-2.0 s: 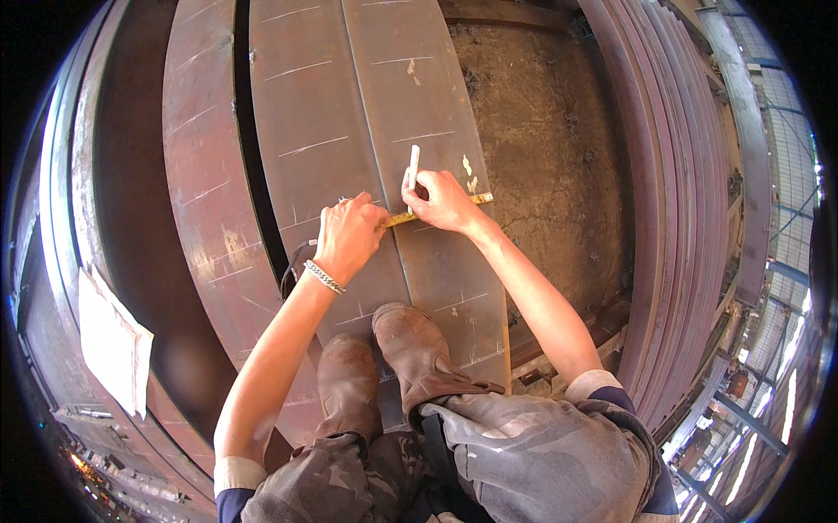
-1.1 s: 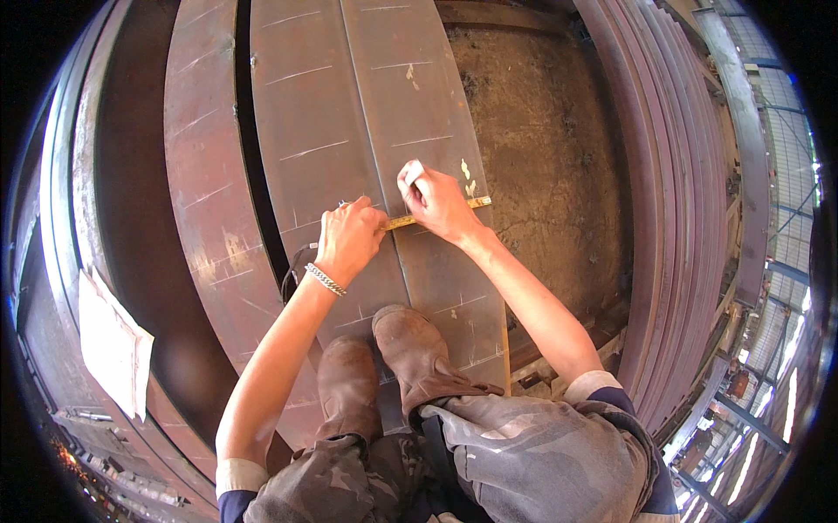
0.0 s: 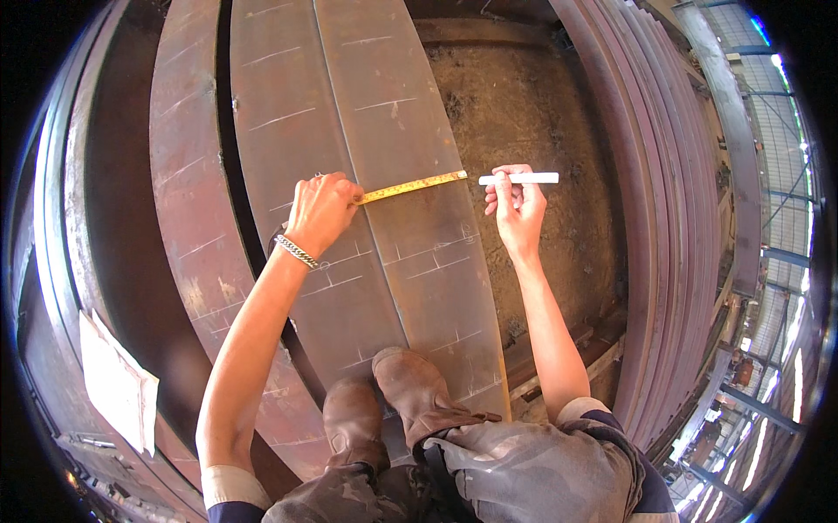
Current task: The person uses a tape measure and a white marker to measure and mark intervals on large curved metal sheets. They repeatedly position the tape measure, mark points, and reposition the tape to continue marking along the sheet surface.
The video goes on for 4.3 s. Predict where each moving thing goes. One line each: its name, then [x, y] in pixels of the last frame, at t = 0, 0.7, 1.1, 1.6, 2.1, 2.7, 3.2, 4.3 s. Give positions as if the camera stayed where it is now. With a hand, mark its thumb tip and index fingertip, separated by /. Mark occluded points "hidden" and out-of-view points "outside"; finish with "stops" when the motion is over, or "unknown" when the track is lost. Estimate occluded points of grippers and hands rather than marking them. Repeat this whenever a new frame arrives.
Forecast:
white marker stick: [520, 178] [510, 174] [471, 156] [423, 148] [420, 150] [420, 151] [445, 138] [446, 131]
right hand: [500, 173]/[496, 173] [489, 169]/[484, 171] [449, 158]/[446, 160] [412, 159]/[417, 164] [411, 162]/[418, 167] [411, 163]/[418, 167] [427, 147]/[429, 153] [427, 138]/[429, 141]

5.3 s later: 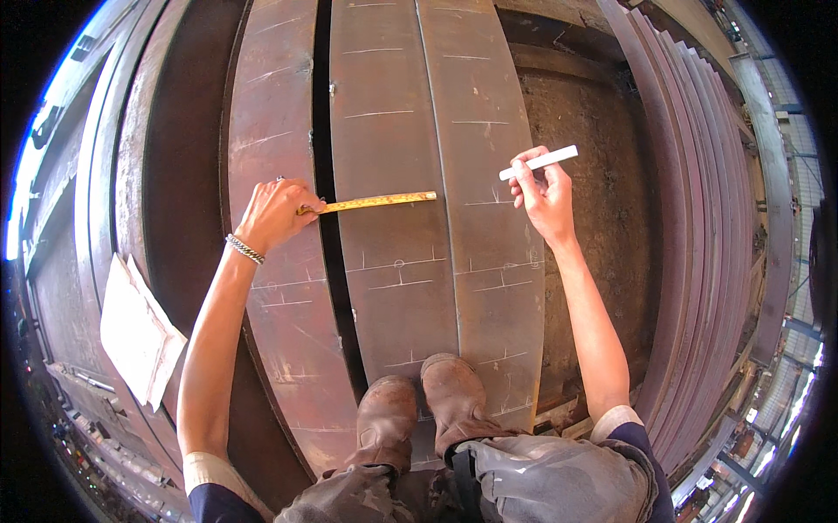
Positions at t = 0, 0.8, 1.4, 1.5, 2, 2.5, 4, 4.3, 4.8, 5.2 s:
yellow tape measure: [351, 205] [358, 207] [358, 205] [359, 205] [356, 206] [357, 207] [200, 271] [159, 303] [195, 274] [248, 250]
white marker stick: [540, 162] [478, 154] [439, 155] [419, 154] [398, 163] [398, 164] [597, 154] [604, 169] [664, 186] [694, 180]
left hand: [313, 213]/[315, 206] [324, 213]/[328, 206] [324, 214]/[327, 206] [323, 213]/[327, 206] [323, 214]/[327, 207] [324, 214]/[326, 207] [197, 317]/[189, 305] [159, 368]/[151, 354] [185, 312]/[182, 301] [228, 273]/[226, 262]
right hand: [516, 161]/[514, 166] [454, 160]/[455, 166] [419, 165]/[421, 171] [404, 165]/[408, 172] [389, 175]/[396, 181] [387, 178]/[396, 181] [581, 141]/[574, 141] [594, 155]/[589, 154] [653, 171]/[647, 168] [678, 168]/[670, 169]

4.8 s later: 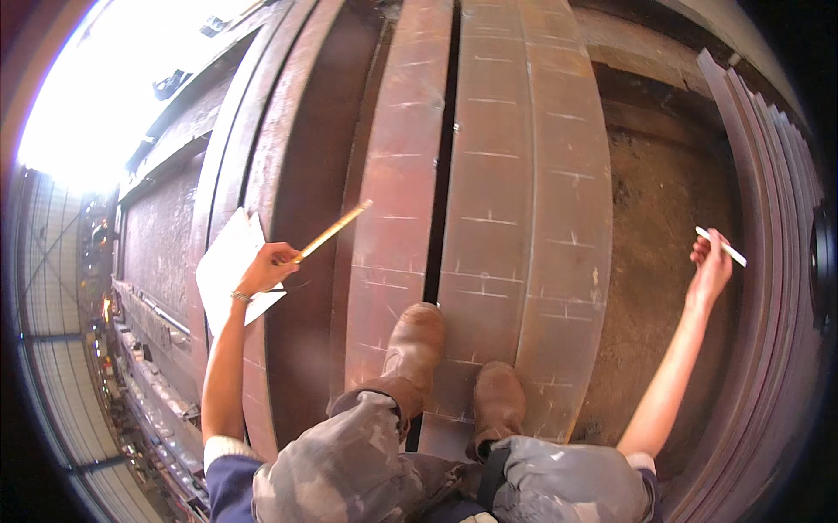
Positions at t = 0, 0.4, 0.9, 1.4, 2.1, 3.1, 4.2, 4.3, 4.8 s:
yellow tape measure: [316, 243] [365, 239] [378, 232] [377, 233] [382, 231] [380, 230] [382, 230] [380, 230] [419, 158]
white marker stick: [721, 246] [739, 234] [665, 134] [483, 9] [506, 109] [416, 202] [403, 85] [404, 37] [659, 77]
left hand: [297, 269]/[297, 260] [343, 252]/[343, 244] [353, 238]/[356, 229] [351, 236]/[354, 228] [357, 237]/[358, 229] [359, 234]/[362, 227] [357, 234]/[359, 227] [354, 232]/[357, 225] [389, 164]/[394, 156]
right hand: [713, 230]/[708, 228] [725, 222]/[719, 224] [641, 138]/[644, 146] [468, 20]/[482, 26] [489, 104]/[487, 109] [403, 213]/[409, 217] [390, 98]/[395, 99] [400, 52]/[406, 52] [640, 81]/[645, 84]

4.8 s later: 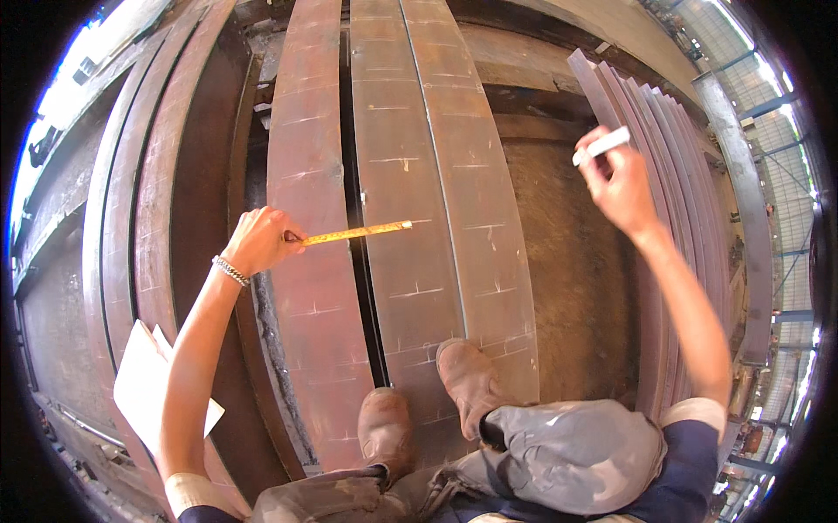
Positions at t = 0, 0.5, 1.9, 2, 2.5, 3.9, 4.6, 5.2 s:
yellow tape measure: [330, 237] [373, 233] [373, 238] [373, 238] [373, 235] [427, 235] [458, 237] [454, 236]
white marker stick: [601, 146] [524, 201] [414, 202] [414, 202] [409, 201] [565, 175] [522, 191] [491, 203]
left hand: [299, 251]/[301, 239] [346, 242]/[345, 235] [351, 243]/[352, 238] [352, 244]/[352, 238] [352, 241]/[351, 235] [404, 243]/[400, 236] [440, 244]/[438, 239] [436, 241]/[432, 238]
right hand: [581, 150]/[585, 152] [508, 204]/[507, 207] [405, 211]/[407, 219] [405, 211]/[407, 219] [401, 214]/[404, 219] [551, 167]/[547, 168] unknown

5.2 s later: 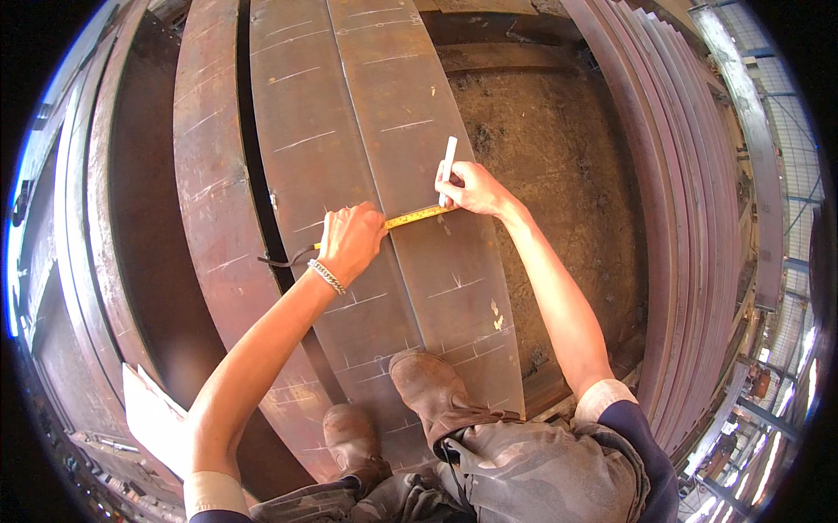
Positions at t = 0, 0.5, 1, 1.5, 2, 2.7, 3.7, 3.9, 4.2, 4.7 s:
yellow tape measure: [402, 220] [402, 219] [403, 220] [407, 217] [195, 218] [202, 293] [230, 278] stops
white marker stick: [446, 170] [443, 172] [442, 172] [485, 135] [501, 98] [533, 67] [186, 40] [161, 99] [220, 170] [246, 213]
left hand: [380, 231]/[376, 227] [379, 230]/[374, 225] [381, 230]/[375, 226] [384, 232]/[379, 226] [174, 258]/[169, 253] [181, 318]/[177, 311] [208, 292]/[207, 288] [204, 293]/[203, 289] [207, 285]/[205, 280] [207, 284]/[207, 280]
right hand: [437, 185]/[442, 189] [434, 187]/[441, 191] [434, 188]/[440, 190] [463, 142]/[463, 145] [476, 93]/[471, 94] [504, 66]/[497, 70] [181, 84]/[191, 79] [155, 132]/[162, 130] [207, 190]/[211, 192] [236, 225]/[240, 231]

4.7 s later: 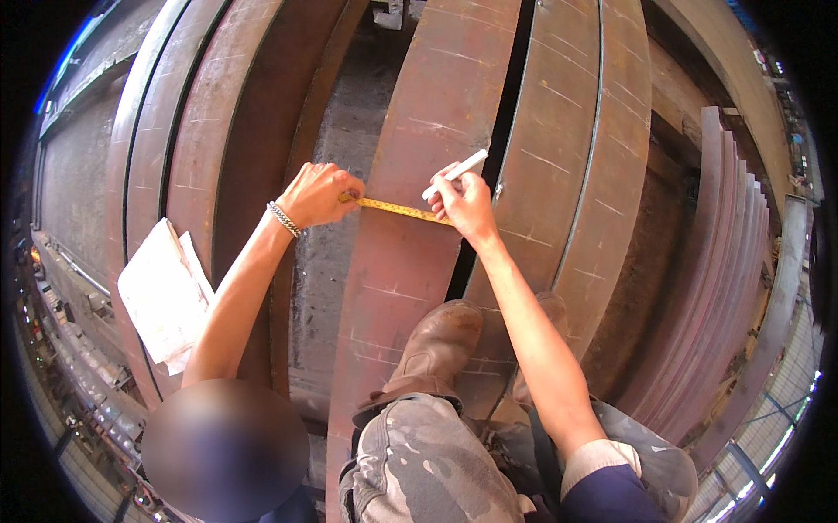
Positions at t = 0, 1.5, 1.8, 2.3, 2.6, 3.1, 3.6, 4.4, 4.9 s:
yellow tape measure: [384, 207] [382, 209] [381, 208] [383, 193] [393, 149] [410, 135] stops
white marker stick: [456, 173] [432, 180] [478, 153] [545, 153] [594, 153] [612, 173] [602, 171] [586, 167] [556, 142]
left hand: [351, 202]/[351, 198] [354, 203]/[353, 198] [349, 201]/[348, 196] [349, 189]/[344, 183] [360, 142]/[352, 140] [375, 131]/[374, 125] stops
right hand: [438, 175]/[436, 182] [415, 194]/[424, 197] [453, 152]/[454, 156] [527, 143]/[524, 149] [581, 137]/[575, 140] [602, 159]/[595, 158] [591, 157]/[583, 156] [572, 154]/[566, 156] [540, 132]/[534, 135]

